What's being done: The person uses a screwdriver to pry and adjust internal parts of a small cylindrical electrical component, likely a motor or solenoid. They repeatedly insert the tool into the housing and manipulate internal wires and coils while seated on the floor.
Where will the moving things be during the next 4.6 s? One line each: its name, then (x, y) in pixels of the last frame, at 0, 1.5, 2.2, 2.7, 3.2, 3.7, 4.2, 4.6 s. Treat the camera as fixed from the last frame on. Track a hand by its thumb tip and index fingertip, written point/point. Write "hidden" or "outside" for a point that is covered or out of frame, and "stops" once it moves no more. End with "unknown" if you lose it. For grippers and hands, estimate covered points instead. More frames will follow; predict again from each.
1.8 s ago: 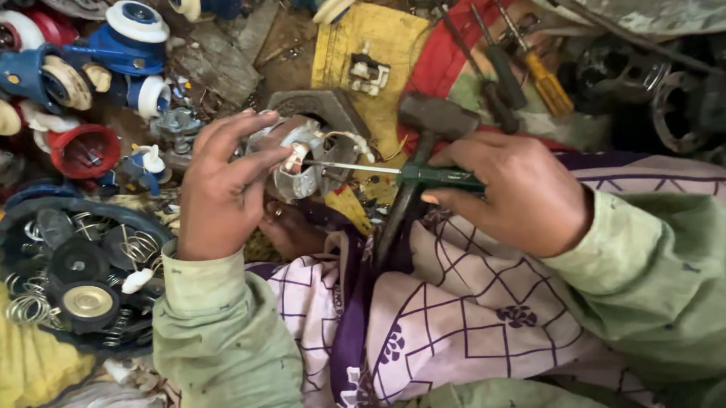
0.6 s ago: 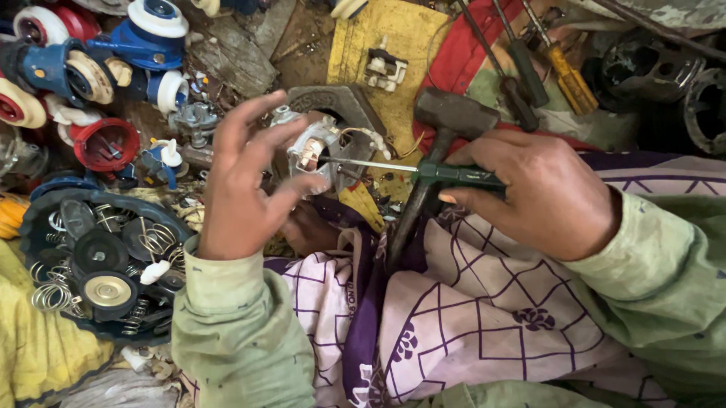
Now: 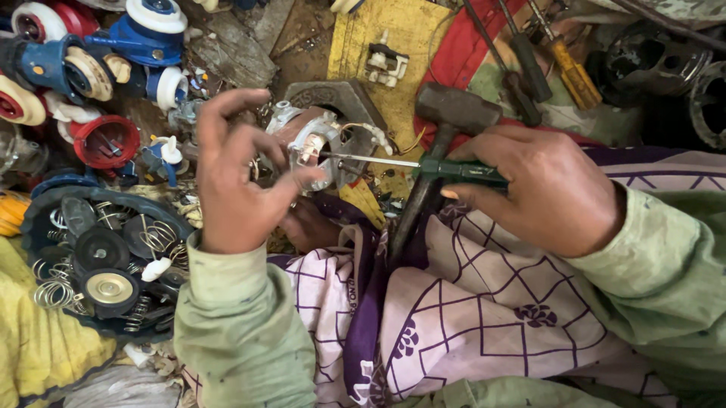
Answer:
green-handled screwdriver: (422, 165) (421, 165) (419, 167) (420, 166) (420, 167) (427, 163) (454, 147) (457, 150)
left hand: (315, 166)/(285, 156) (307, 160)/(294, 143) (312, 189)/(280, 180) (322, 200)/(300, 149) (293, 168)/(308, 153) (314, 190)/(312, 172) (76, 248)/(40, 244) (344, 221)/(266, 114)
right hand: (453, 196)/(456, 161) (450, 197)/(454, 157) (452, 199)/(454, 161) (454, 197)/(453, 160) (451, 195)/(453, 160) (462, 194)/(472, 153) (483, 174)/(489, 140) (494, 172)/(501, 147)

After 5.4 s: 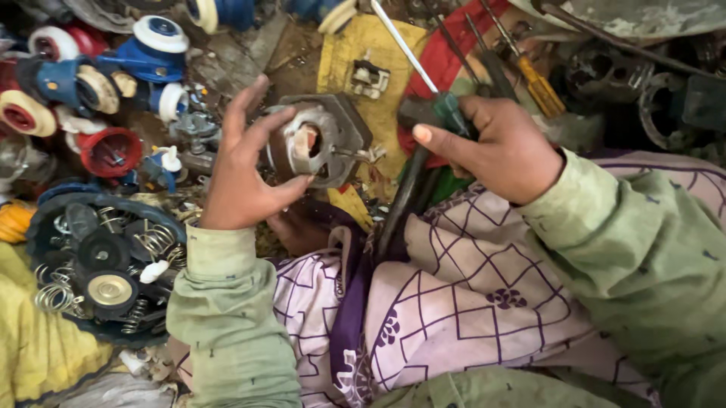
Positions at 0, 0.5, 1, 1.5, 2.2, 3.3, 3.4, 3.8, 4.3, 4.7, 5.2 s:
green-handled screwdriver: (437, 93) (440, 167) (435, 166) (429, 165) (430, 160) (428, 163) (429, 164) (428, 162) (431, 161) (432, 161) (432, 179)
small metal electric motor: (297, 139) (311, 149) (315, 146) stops
left hand: (310, 185)/(290, 111) (281, 93)/(303, 103) (291, 91)/(305, 101) (298, 93)/(304, 102) stops
right hand: (425, 141)/(444, 151) (459, 199)/(460, 175) (452, 190)/(454, 162) (448, 189)/(445, 151) (448, 184)/(444, 145) (447, 174)/(443, 147) (447, 174)/(443, 150) (449, 172)/(444, 148) (452, 172)/(448, 147) (450, 171)/(448, 147) (448, 188)/(449, 208)

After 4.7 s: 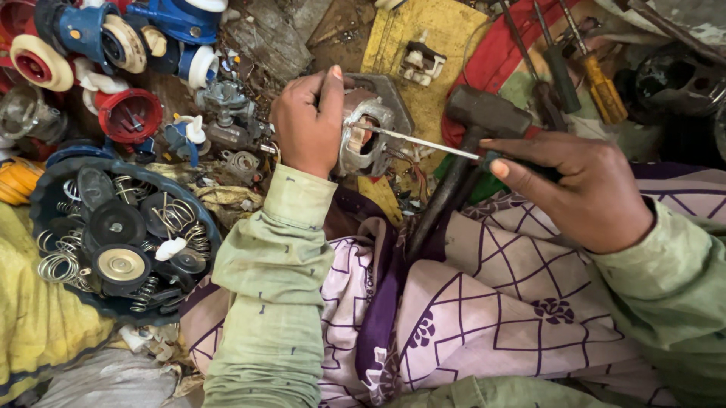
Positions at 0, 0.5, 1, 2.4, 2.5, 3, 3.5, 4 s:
green-handled screwdriver: (473, 156) (465, 175) (454, 176) (462, 161) (462, 158) (458, 157) (448, 184) (440, 207)
small metal electric motor: (357, 131) (357, 131) (350, 129) (358, 120) (359, 117) (361, 113) (352, 125) (352, 132)
left hand: (335, 73)/(341, 82) (334, 72)/(339, 83) (333, 77)/(339, 87) (336, 68)/(336, 90) (336, 66)/(336, 90) (340, 58)/(340, 79) (318, 47)/(327, 81) (331, 72)/(333, 92)
right hand: (494, 169)/(491, 143) (482, 185)/(478, 206) (462, 196)/(462, 181) (472, 183)/(450, 145) (473, 180)/(449, 143) (463, 178)/(448, 144) (464, 205)/(432, 171) (449, 220)/(414, 185)

